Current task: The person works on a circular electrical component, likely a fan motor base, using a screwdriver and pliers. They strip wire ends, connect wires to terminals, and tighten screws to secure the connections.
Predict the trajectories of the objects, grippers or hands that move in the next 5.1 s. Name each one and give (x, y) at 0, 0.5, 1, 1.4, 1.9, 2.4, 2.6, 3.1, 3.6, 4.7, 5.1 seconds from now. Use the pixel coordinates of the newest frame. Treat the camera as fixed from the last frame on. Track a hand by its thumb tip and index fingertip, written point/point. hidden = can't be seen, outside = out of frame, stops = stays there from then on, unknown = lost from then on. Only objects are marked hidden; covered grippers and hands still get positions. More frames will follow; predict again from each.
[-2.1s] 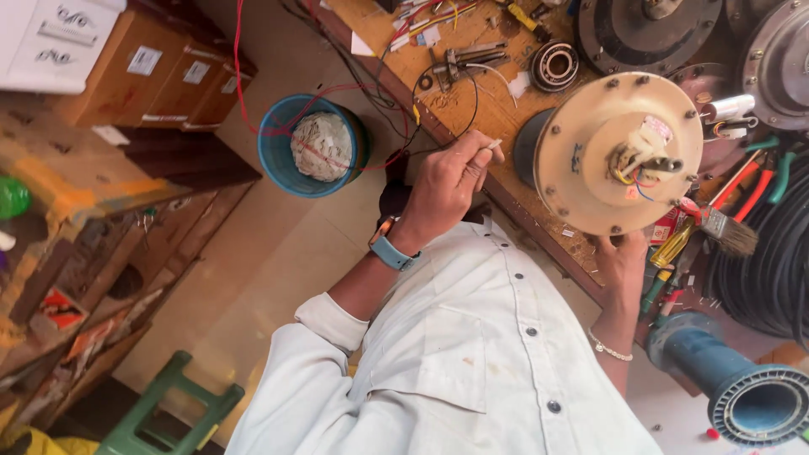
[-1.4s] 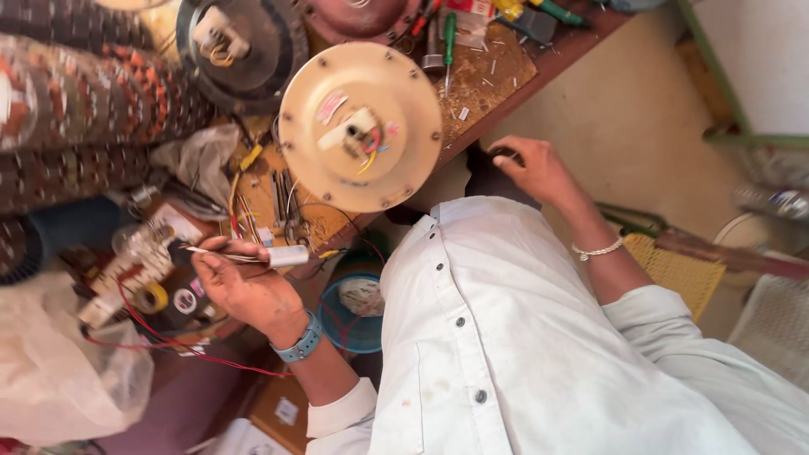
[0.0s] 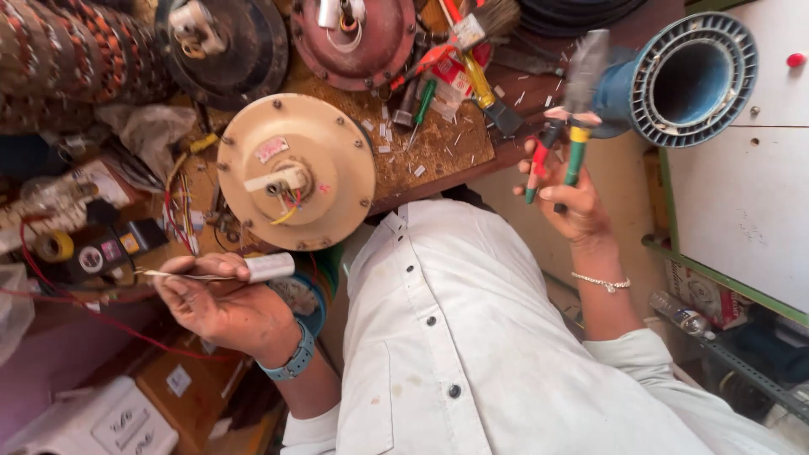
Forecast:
white cylindrical capacitor with wire leads: (268, 267) (339, 233) hidden hidden hidden hidden hidden (413, 237) hidden (382, 267) (374, 263)
pliers with green, red and yellow handles: (571, 120) (538, 113) (461, 154) (457, 162) (468, 157) (501, 150) (488, 164) (482, 147) (489, 148) (488, 153) (466, 136)
left hand: (168, 284)/(191, 268) (337, 238)/(354, 233) (391, 198)/(391, 182) (392, 198)/(393, 187) (391, 198)/(392, 187) (406, 226)/(406, 223) (407, 229)/(406, 223) (409, 226)/(409, 216) (412, 222)/(411, 216) (385, 204)/(392, 201) (395, 201)/(404, 197)
right hand: (547, 195)/(547, 136) (509, 175)/(504, 129) (437, 222)/(432, 179) (437, 220)/(426, 178) (431, 204)/(431, 200) (434, 207)/(439, 185) (439, 203)/(443, 179) (431, 193)/(430, 175) (432, 201)/(432, 181) (435, 203)/(434, 185) (443, 184)/(443, 167)

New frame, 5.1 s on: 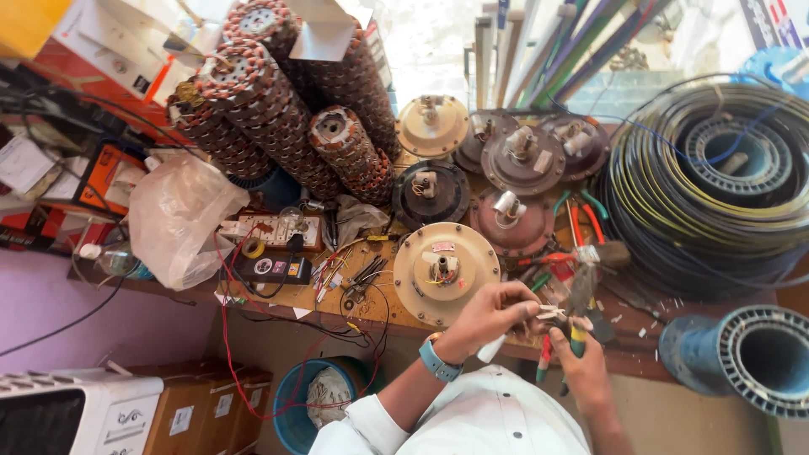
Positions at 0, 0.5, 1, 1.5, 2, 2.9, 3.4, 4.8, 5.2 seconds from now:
white cylindrical capacitor with wire leads: (490, 348) (534, 315) hidden hidden hidden (532, 299) (531, 317) (559, 310) (538, 326)
pliers with green, red and yellow handles: (571, 318) (588, 294) (577, 301) (575, 301) (578, 300) (640, 291) (625, 289) (639, 289) (631, 287)
left hand: (532, 308)/(537, 311) (553, 271)/(554, 268) (568, 279)/(565, 274) (565, 280)/(565, 273) (567, 286)/(575, 269) (549, 248)/(559, 255) (536, 258)/(534, 229) (573, 320)/(576, 290) (552, 303)/(560, 299)
right hand: (553, 332)/(554, 323) (564, 330)/(567, 303) (555, 330)/(558, 304) (549, 326)/(572, 303) (558, 335)/(575, 300) (594, 306)/(629, 277) (588, 303)/(620, 271) (601, 291)/(627, 271) (590, 292)/(614, 270)

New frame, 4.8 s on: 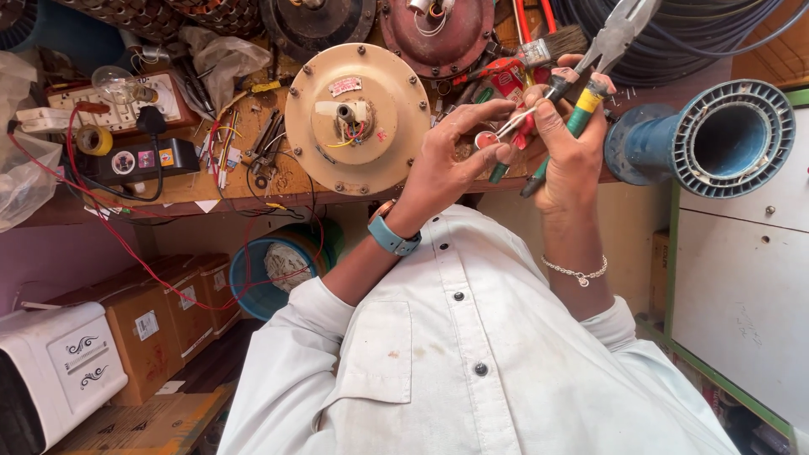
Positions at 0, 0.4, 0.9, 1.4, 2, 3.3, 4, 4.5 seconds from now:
white cylindrical capacitor with wire leads: (488, 142) (466, 168) (496, 117) hidden hidden hidden hidden (439, 162)
pliers with green, red and yellow handles: (587, 86) (576, 86) (572, 88) (546, 110) (505, 125) (496, 136) (542, 110) (543, 112)
left hand: (505, 151)/(506, 109) (480, 134)/(490, 124) (484, 124)/(491, 120) (488, 109)/(493, 107) (478, 110)/(480, 98) (467, 122)/(464, 130) (468, 139)/(472, 148) (451, 123)/(458, 121)
right hand: (537, 103)/(570, 63) (524, 108)/(554, 66) (538, 104)/(549, 76) (521, 145)/(530, 108) (485, 160)/(502, 120) (470, 163)/(475, 138) (482, 135)/(512, 97) (481, 140)/(504, 114)

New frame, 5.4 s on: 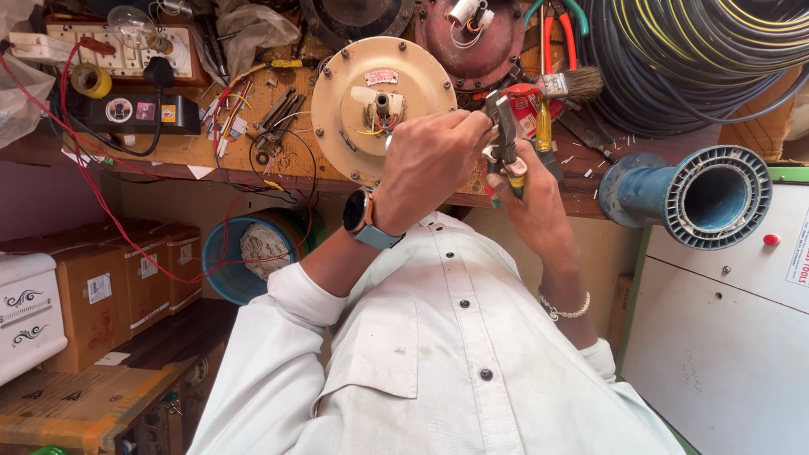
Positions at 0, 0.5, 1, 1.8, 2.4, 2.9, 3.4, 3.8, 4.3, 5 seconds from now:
pliers with green, red and yellow handles: (507, 142) (516, 138) (514, 133) (537, 119) (587, 105) (503, 119) (507, 115) (507, 126) (489, 129) (504, 122)
left hand: (493, 133)/(477, 133) (500, 132)/(493, 129) (495, 135)/(485, 131) (524, 101)/(536, 75) outside (476, 47)/(477, 33) (495, 61)/(491, 52) (503, 70)/(497, 69) (488, 128)/(449, 114) (500, 81)/(469, 107)
right hand: (489, 176)/(498, 150) (490, 172)/(502, 143) (493, 174)/(507, 130) (497, 160)/(529, 107) (541, 144)/(588, 77) (472, 170)/(496, 99) (476, 166)/(500, 97) (476, 154)/(489, 124) (475, 180)/(464, 143) (468, 177)/(496, 90)

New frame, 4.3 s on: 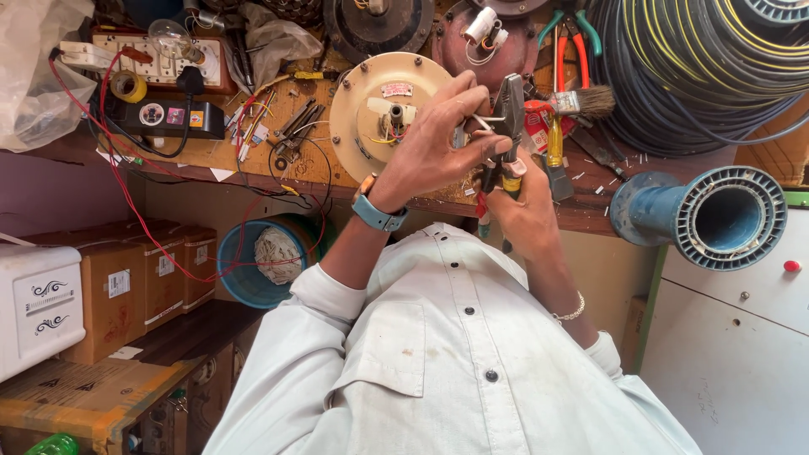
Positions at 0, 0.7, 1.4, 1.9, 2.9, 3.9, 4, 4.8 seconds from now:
white cylindrical capacitor with wire leads: hidden hidden (429, 160) (455, 180) (506, 169) (459, 117) (457, 109) (425, 126)
pliers with green, red and yellow handles: (508, 142) (523, 135) (572, 122) (594, 120) stops
left hand: (507, 140)/(470, 126) (520, 97)/(490, 120) (398, 85)/(419, 89) (419, 134)/(435, 127) (257, 126)/(265, 118) (416, 115)/(414, 85) (415, 116)/(412, 85) (414, 120)/(414, 96)
right hand: (493, 190)/(483, 154) (486, 186)/(516, 105) (566, 133)/(588, 102) (475, 170)/(473, 126) (491, 176)/(511, 137) (465, 130)/(476, 105) (462, 117)/(472, 93) (447, 101)/(447, 114)

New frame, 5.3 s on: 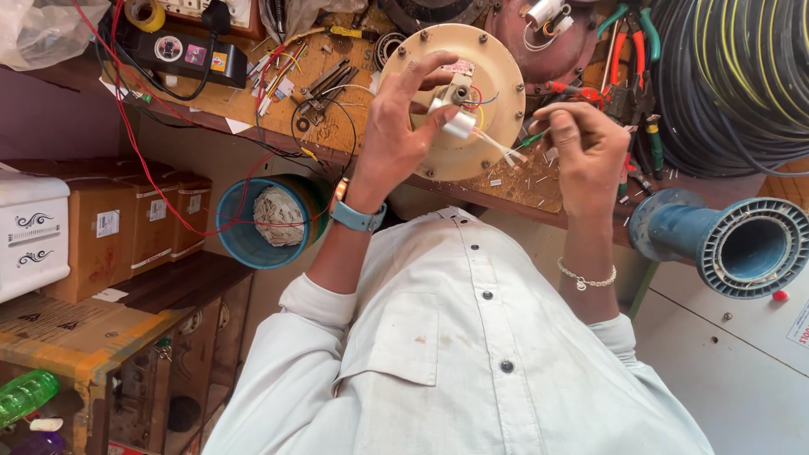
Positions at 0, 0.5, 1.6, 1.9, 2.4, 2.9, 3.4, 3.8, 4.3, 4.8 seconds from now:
white cylindrical capacitor with wire leads: (454, 120) (437, 119) (441, 98) stops
left hand: (458, 111)/(452, 56) (444, 97)/(440, 58) (465, 139)/(468, 129) (468, 144)/(464, 134) (466, 155)/(468, 141) (437, 137)/(441, 129) (456, 136)/(458, 124) (472, 130)/(475, 113) (466, 134)/(484, 121) (453, 142)/(475, 124)
right hand: (557, 112)/(543, 113) (460, 144)/(465, 129) (481, 141)/(493, 141) (479, 145)/(496, 137) (484, 147)/(490, 140) (459, 145)/(458, 124) (492, 121)/(502, 115) (486, 135)/(492, 124) (490, 131)/(497, 124) (492, 132)/(484, 138)

